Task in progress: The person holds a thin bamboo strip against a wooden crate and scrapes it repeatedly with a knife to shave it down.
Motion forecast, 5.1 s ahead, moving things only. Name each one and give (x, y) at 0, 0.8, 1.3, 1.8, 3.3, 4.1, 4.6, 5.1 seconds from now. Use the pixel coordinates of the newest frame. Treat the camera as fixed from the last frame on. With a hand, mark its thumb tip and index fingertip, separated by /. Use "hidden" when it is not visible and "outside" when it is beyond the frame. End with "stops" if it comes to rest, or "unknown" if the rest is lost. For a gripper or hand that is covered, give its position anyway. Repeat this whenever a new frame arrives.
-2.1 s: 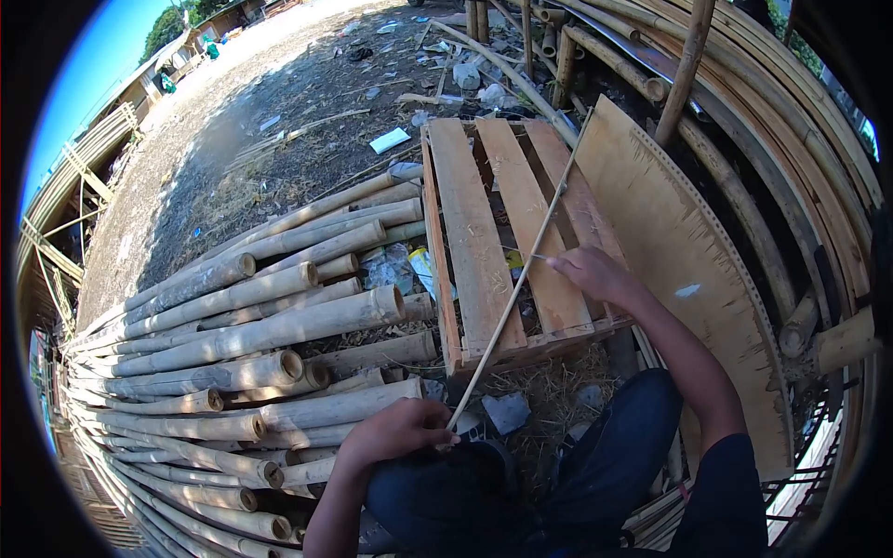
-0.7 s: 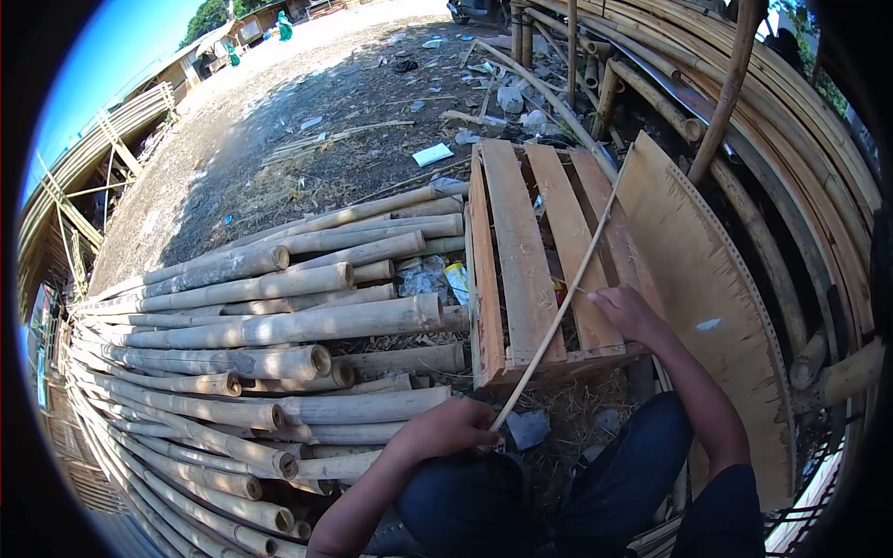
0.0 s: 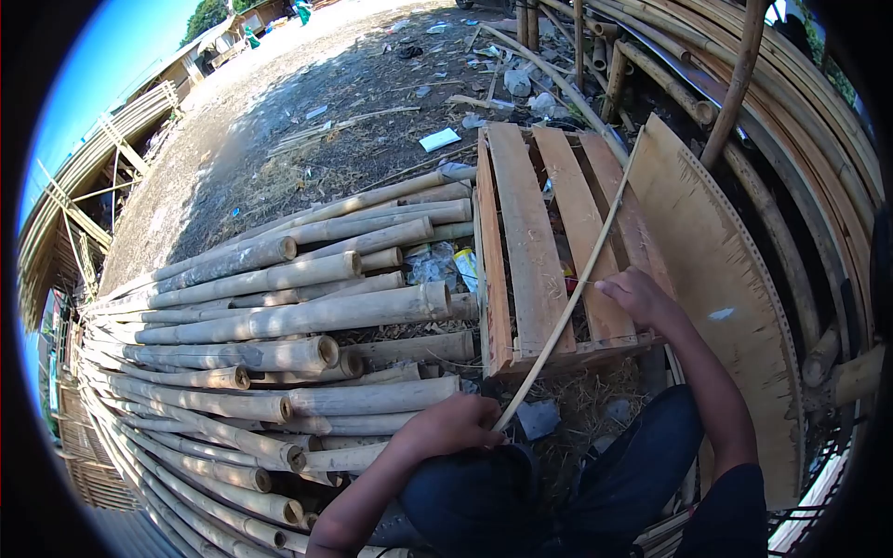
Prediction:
blue-handled knife: (596, 285) (589, 276) (590, 292) (599, 274) (596, 255) (609, 244) (616, 232) (613, 245)
right hand: (599, 285)/(614, 298) (592, 270)/(601, 279) (594, 296)/(606, 303) (606, 271)/(615, 286) (597, 255)/(606, 268) (611, 244)/(620, 257) (618, 234)/(627, 245) (617, 246)/(630, 261)

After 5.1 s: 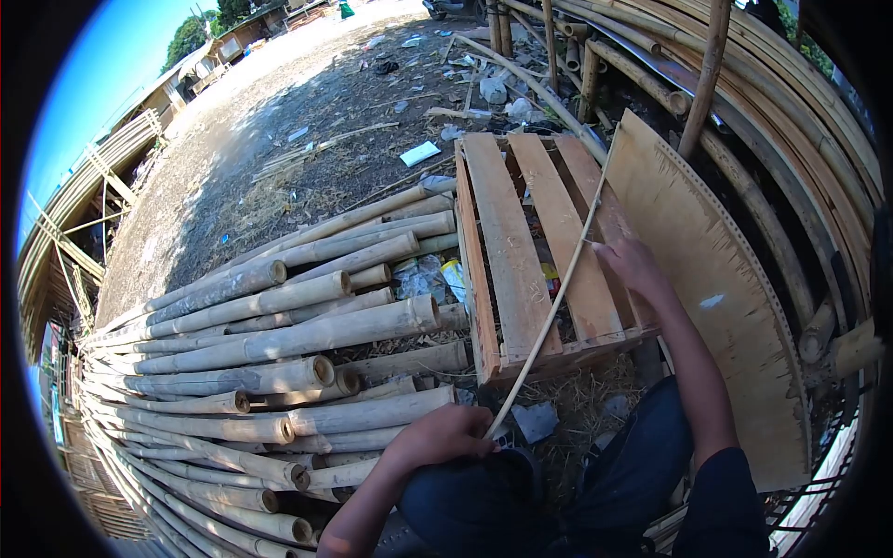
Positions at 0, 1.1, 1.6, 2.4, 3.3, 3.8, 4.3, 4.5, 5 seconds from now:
thin bamboo strip: (565, 282) (526, 265) (544, 249) (541, 247) (533, 255) stops
blue-handled knife: (593, 244) (610, 236) (610, 244) (609, 249) (543, 280) (524, 279) (575, 232) (546, 264) (565, 240)
left hand: (495, 447)/(482, 441) (423, 418)/(412, 394) (451, 399)/(427, 351) (485, 326)/(464, 325) (477, 320)/(467, 329) (483, 323)/(472, 333) (484, 323)/(472, 333) (475, 326)/(466, 339) (472, 330)/(465, 344)
right hand: (597, 245)/(612, 258) (616, 238)/(623, 253) (612, 243)/(617, 256) (609, 249)/(614, 261) (544, 284)/(564, 293) (526, 281)/(550, 294) (576, 231)/(590, 251) (547, 266)/(568, 280) (567, 243)/(582, 257)

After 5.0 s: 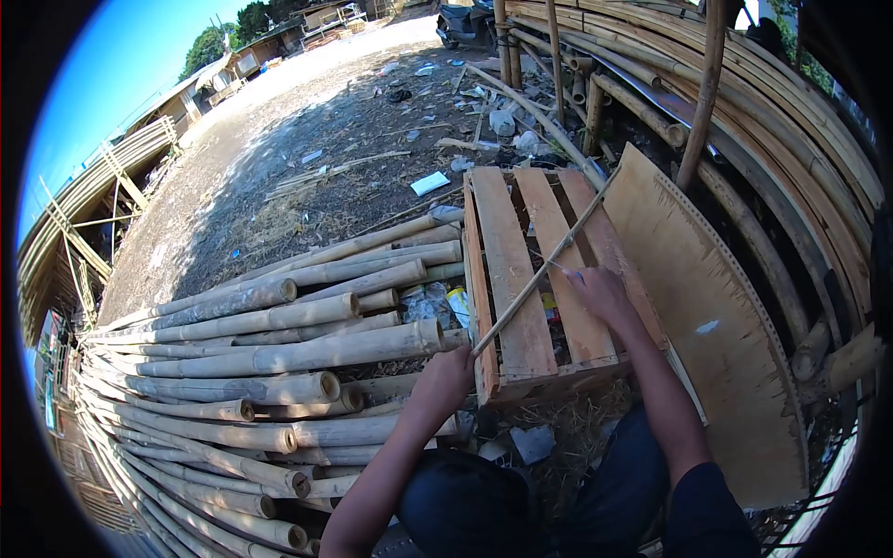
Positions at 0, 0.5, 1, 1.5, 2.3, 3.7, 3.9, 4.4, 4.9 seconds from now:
blue-handled knife: (564, 269) (563, 270) (564, 273) (535, 307) (550, 289) (535, 301) (544, 294) (530, 311) (521, 318)
left hand: (474, 350)/(467, 364) (477, 352)/(469, 364) (475, 362)/(464, 374) (471, 364)/(461, 375) (465, 361)/(460, 387) (469, 363)/(460, 365) (470, 364)/(462, 366) (474, 368)/(462, 376) (473, 364)/(463, 375)
right hand: (565, 272)/(580, 286) (563, 270)/(580, 288) (566, 274)/(581, 295) (537, 307)/(558, 326) (546, 294)/(565, 308) (535, 306)/(556, 319) (542, 299)/(562, 314) (528, 315)/(552, 334) (522, 323)/(545, 339)

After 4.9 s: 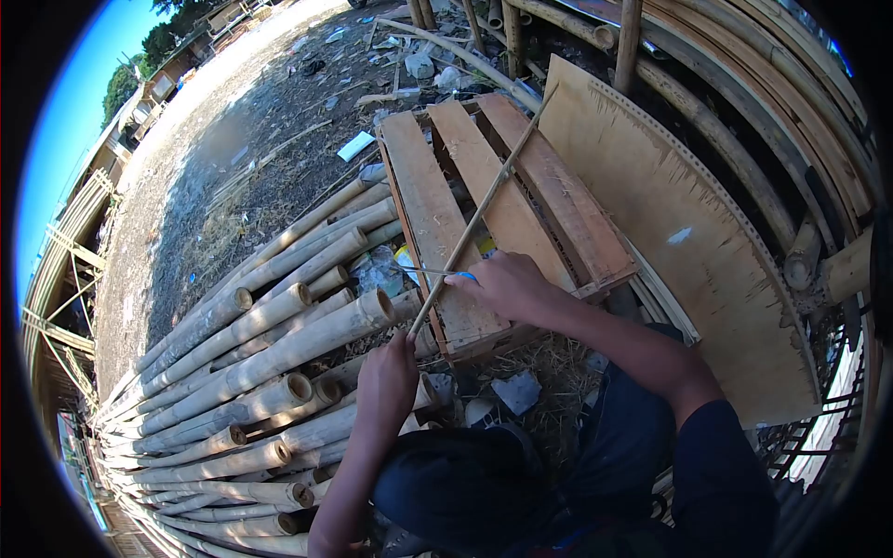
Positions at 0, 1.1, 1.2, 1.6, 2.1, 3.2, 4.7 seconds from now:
blue-handled knife: (453, 273) (462, 264) (474, 238) (479, 242) (484, 233) (504, 209) (506, 209)
right hand: (455, 279)/(489, 290) (458, 273)/(494, 280) (473, 243)/(507, 255) (481, 249)/(516, 260) (483, 240)/(516, 245) (508, 213)/(537, 223) (504, 214)/(531, 219)

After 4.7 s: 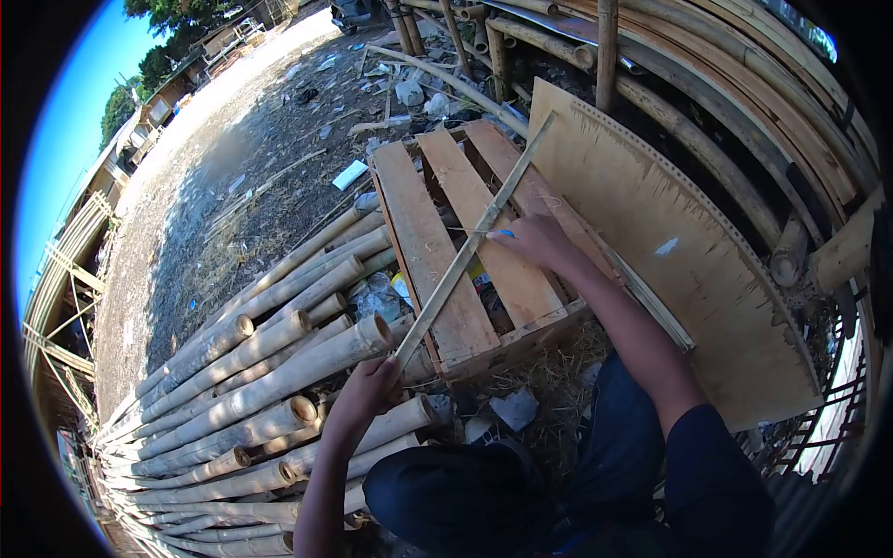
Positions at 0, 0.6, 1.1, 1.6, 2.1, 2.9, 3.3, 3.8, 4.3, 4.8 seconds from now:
thin bamboo strip: (458, 266) (462, 267) (461, 267) (468, 271) (478, 274) (457, 281) (452, 285) (454, 283) (456, 285) (454, 294)
blue-handled knife: (494, 233) (500, 228) (493, 231) (516, 210) (514, 211) (508, 217) (506, 220) (507, 218) (508, 226) (508, 216)
left hand: (395, 355)/(403, 382) (409, 361)/(406, 386) (405, 365)/(404, 393) (392, 390)/(390, 402) (456, 334)/(435, 316) (443, 306)/(442, 291) (448, 310)/(441, 289) (446, 314)/(438, 290) (446, 317)/(444, 296) (456, 314)/(448, 290)
right hand: (492, 238)/(518, 242) (499, 231)/(527, 239) (494, 236)/(518, 239) (511, 214)/(535, 224) (511, 214)/(532, 223) (502, 223)/(528, 234) (503, 226)/(530, 233) (502, 224)/(531, 232) (503, 230)/(532, 243) (504, 220)/(533, 226)

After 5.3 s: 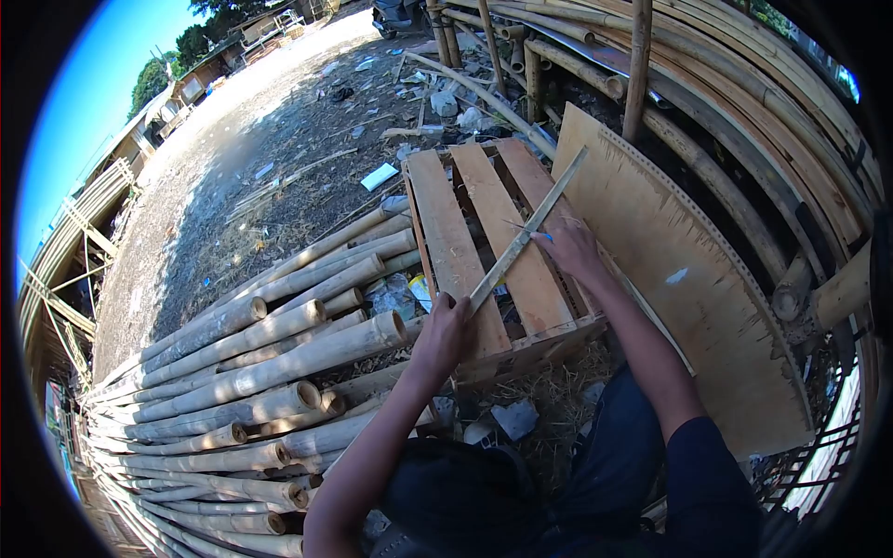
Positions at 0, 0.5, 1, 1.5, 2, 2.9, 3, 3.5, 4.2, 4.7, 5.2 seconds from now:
blue-handled knife: (536, 233) (537, 233) (537, 231) (538, 234) (532, 243) (542, 255) (538, 262) (532, 254) (522, 256) (538, 249) (549, 237)
left hand: (468, 322)/(466, 299) (468, 323)/(468, 302) (473, 327)/(469, 302) (469, 326)/(468, 300) (471, 332)/(470, 304) (461, 341)/(467, 315) (463, 341)/(468, 314) (468, 337)/(476, 308) (458, 338)/(469, 305) (456, 339)/(463, 306) (452, 344)/(454, 312)
right hand: (532, 236)/(555, 242) (535, 233)/(556, 242) (534, 235)/(557, 245) (533, 236)/(553, 242) (536, 241)/(542, 244) (549, 249)/(564, 266) (541, 263)/(564, 286) (534, 255)/(556, 275) (523, 256)/(548, 274) (541, 247)/(561, 267) (546, 240)/(568, 258)

